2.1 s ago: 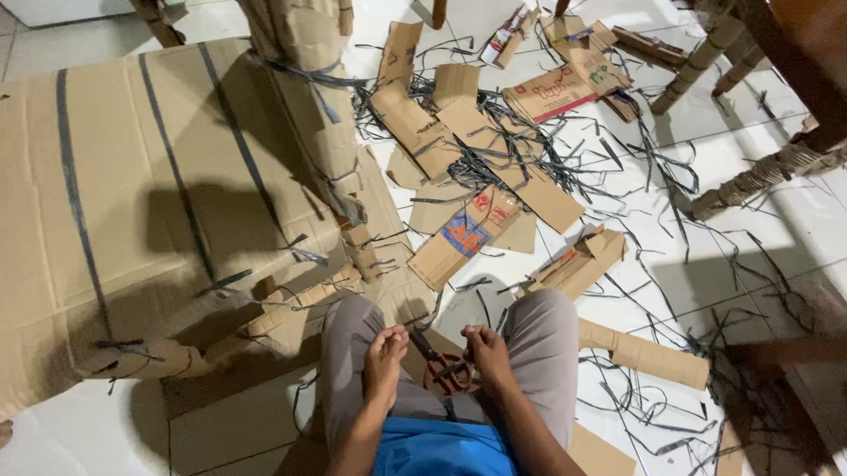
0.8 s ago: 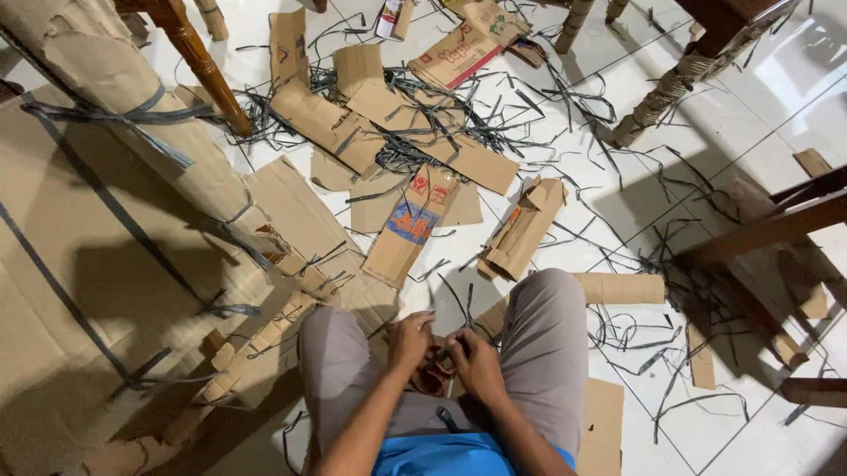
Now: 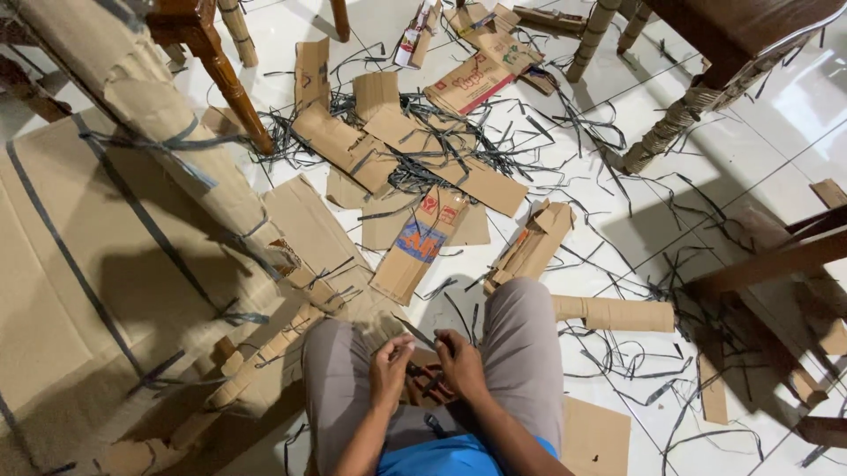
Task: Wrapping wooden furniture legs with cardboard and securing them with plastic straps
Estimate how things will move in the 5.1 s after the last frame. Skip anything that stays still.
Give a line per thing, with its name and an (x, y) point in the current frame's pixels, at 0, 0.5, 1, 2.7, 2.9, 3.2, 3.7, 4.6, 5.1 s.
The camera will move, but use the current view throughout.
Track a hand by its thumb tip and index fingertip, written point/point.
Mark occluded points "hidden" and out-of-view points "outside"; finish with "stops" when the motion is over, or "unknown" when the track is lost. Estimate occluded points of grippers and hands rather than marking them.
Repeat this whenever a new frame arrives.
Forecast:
long black plastic strap: hidden hidden hidden (451, 176) (447, 209) (430, 261) (413, 334) (351, 377) (220, 374)
left hand: (410, 345)/(415, 339) (401, 333)/(403, 332) (393, 330)/(399, 333) unknown
right hand: (438, 342)/(435, 333) (426, 334)/(424, 328) (421, 326)/(415, 323) (444, 226)/(442, 213) (422, 275)/(417, 270) (412, 311)/(402, 299) (488, 267)/(476, 249) (342, 370)/(327, 369) (328, 295)/(316, 294)

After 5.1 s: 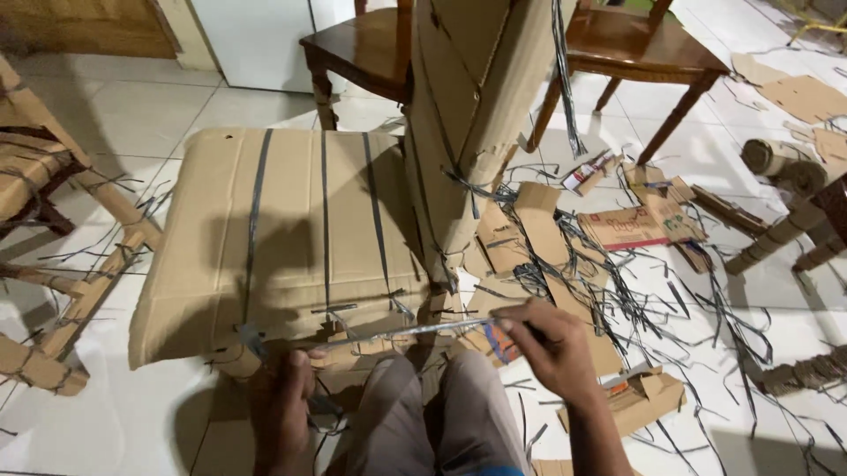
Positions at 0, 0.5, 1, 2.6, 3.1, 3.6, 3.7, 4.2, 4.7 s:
long black plastic strap: (404, 332) (406, 252) (447, 284) outside outside outside outside outside (449, 91)
left hand: (296, 353)/(313, 383) (244, 305)/(250, 303) (418, 329)/(429, 309) outside outside outside/(406, 9) outside/(399, 0) outside/(412, 3) (451, 95)/(441, 107)
right hand: (502, 322)/(492, 317) (573, 209)/(566, 210) (486, 265)/(482, 255) unknown

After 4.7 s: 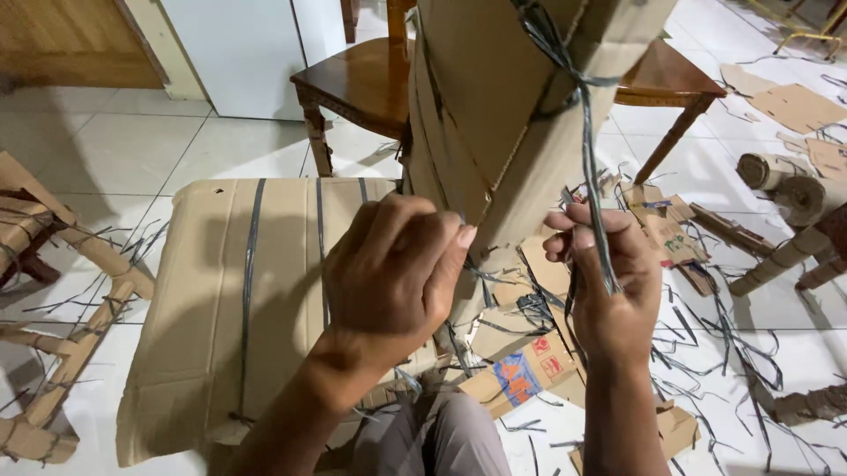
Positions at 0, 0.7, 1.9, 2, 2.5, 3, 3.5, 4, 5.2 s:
long black plastic strap: (457, 198) (496, 208) (471, 188) (474, 185) (479, 182) (511, 179) (523, 187) (515, 219) (511, 207)
left hand: (463, 224)/(451, 233) (518, 289)/(515, 277) (490, 199)/(493, 194) (490, 199)/(494, 196) (478, 219)/(492, 205) (515, 205)/(515, 189) (515, 189)/(524, 185) (486, 215)/(519, 195) (502, 204)/(492, 196)
right hand: (584, 233)/(576, 217) (518, 262)/(518, 241) (590, 277)/(580, 269) (634, 264)/(609, 251) (502, 223)/(501, 217) (514, 217)/(505, 219) (506, 242)/(500, 245) (526, 208)/(518, 197) (535, 225)/(530, 226)

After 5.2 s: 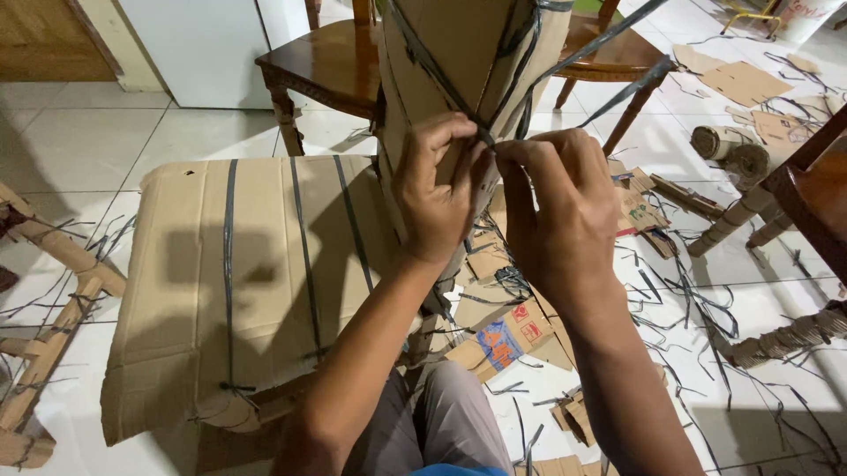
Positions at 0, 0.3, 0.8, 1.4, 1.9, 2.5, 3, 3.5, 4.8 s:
long black plastic strap: (486, 138) (484, 138) (494, 136) (486, 150) (489, 163) (486, 142) (481, 142) stops
left hand: (477, 140)/(467, 131) (477, 142)/(462, 129) (474, 146)/(480, 139) (470, 163)/(471, 159) (432, 164)/(435, 186) (389, 115)/(389, 149) (426, 58)/(412, 96) (402, 73)/(395, 117) (470, 132)/(463, 122)
right hand: (508, 151)/(504, 151) (502, 151)/(500, 150) (504, 155)/(529, 130) (505, 157)/(514, 153) (506, 162)/(504, 157) (540, 157)/(543, 169) (524, 188)/(515, 189) (524, 207)/(512, 207) (494, 217)/(490, 201)

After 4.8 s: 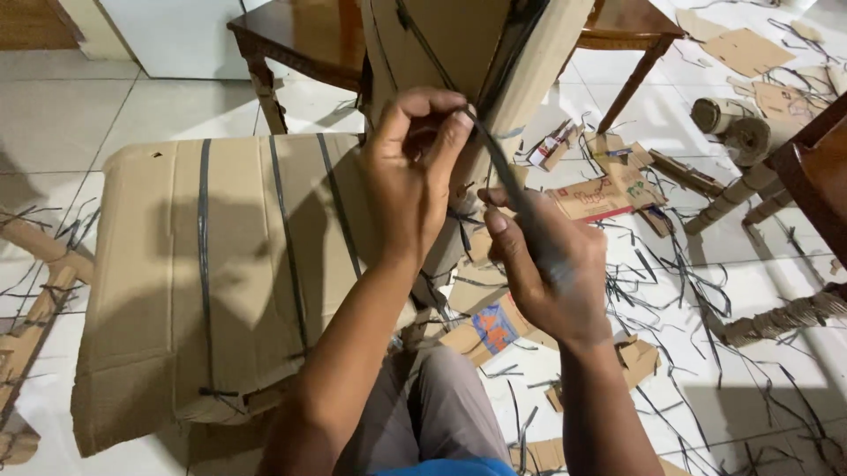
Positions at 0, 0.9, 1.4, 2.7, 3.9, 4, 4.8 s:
long black plastic strap: (476, 123) (485, 141) (476, 127) (472, 142) (480, 137) (478, 137) (474, 151)
left hand: (468, 115)/(459, 104) (464, 134)/(479, 125) (457, 129)/(471, 134) (449, 136)/(449, 138) (454, 99)/(455, 100) (455, 98)/(457, 101) (392, 202)/(394, 194)
right hand: (495, 217)/(490, 198) (484, 154)/(465, 159) (495, 135)/(487, 133) (515, 164)/(518, 167) (516, 238)/(500, 213) (510, 243)/(495, 219) (485, 278)/(488, 259)

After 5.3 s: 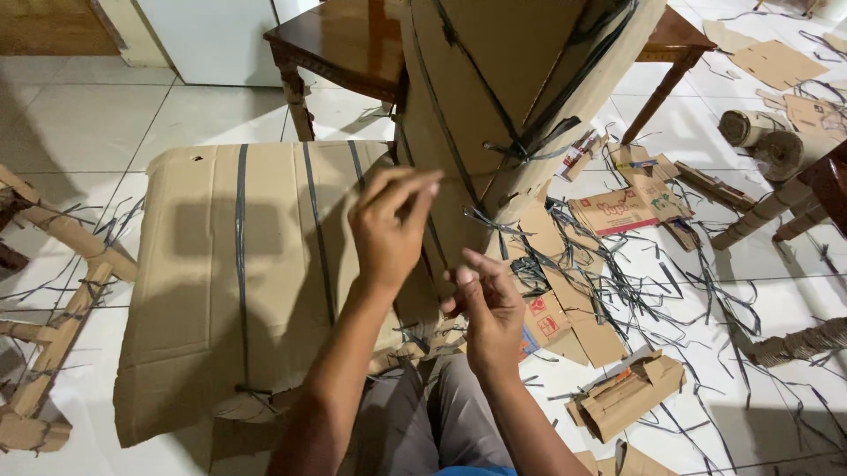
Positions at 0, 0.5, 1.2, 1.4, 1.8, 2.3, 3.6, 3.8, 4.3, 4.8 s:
cardboard-wrapped chair: (344, 212) (399, 214) (402, 207) (399, 206) (407, 209) (402, 217) (377, 208) (379, 205) (378, 193) (376, 166)
left hand: (429, 182)/(435, 179) (425, 141)/(437, 130) (420, 167)/(433, 141) (420, 169)/(435, 139) (428, 175)/(431, 142) (427, 166)/(428, 134) (377, 370)/(348, 345) (384, 360)/(362, 339) (370, 322)/(367, 321) (376, 290)/(373, 279)
right hand: (464, 275)/(465, 253) (442, 304)/(434, 296) (431, 316)/(422, 314) (436, 319)/(427, 317) (437, 331)/(428, 333) (436, 342)/(428, 345) (455, 315)/(474, 289) (456, 317)/(458, 309) (453, 293)/(448, 311) (449, 256)/(450, 253)

